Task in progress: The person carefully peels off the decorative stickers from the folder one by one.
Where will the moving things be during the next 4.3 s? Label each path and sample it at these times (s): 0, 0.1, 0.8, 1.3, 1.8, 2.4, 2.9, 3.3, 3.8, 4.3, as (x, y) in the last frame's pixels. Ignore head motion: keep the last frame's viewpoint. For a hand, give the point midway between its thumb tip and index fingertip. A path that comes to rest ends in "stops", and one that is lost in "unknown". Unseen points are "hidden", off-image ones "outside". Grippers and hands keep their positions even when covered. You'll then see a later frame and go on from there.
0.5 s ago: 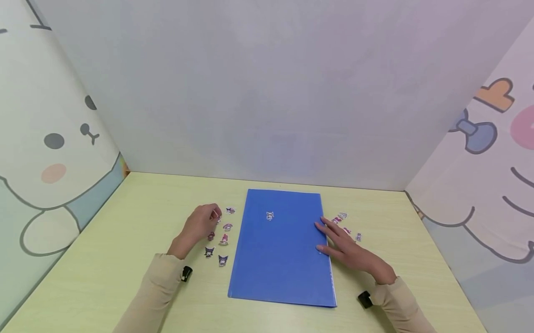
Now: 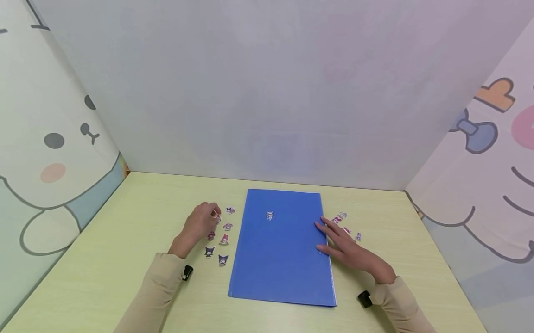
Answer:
left hand: (216, 219) (217, 218) (231, 215) (243, 217) (253, 218) (263, 218) (266, 218) (268, 220) (269, 217) (269, 215)

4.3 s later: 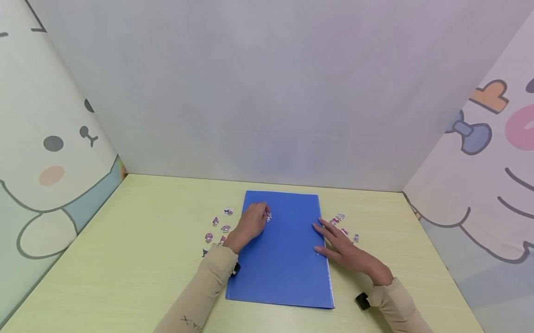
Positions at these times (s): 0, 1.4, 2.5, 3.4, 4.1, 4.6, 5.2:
white and purple character sticker: (268, 216) (259, 216) (239, 216) (223, 216) (209, 219) (206, 223) (205, 223)
left hand: (267, 216) (257, 215) (236, 215) (218, 216) (204, 220) (200, 223) (200, 226)

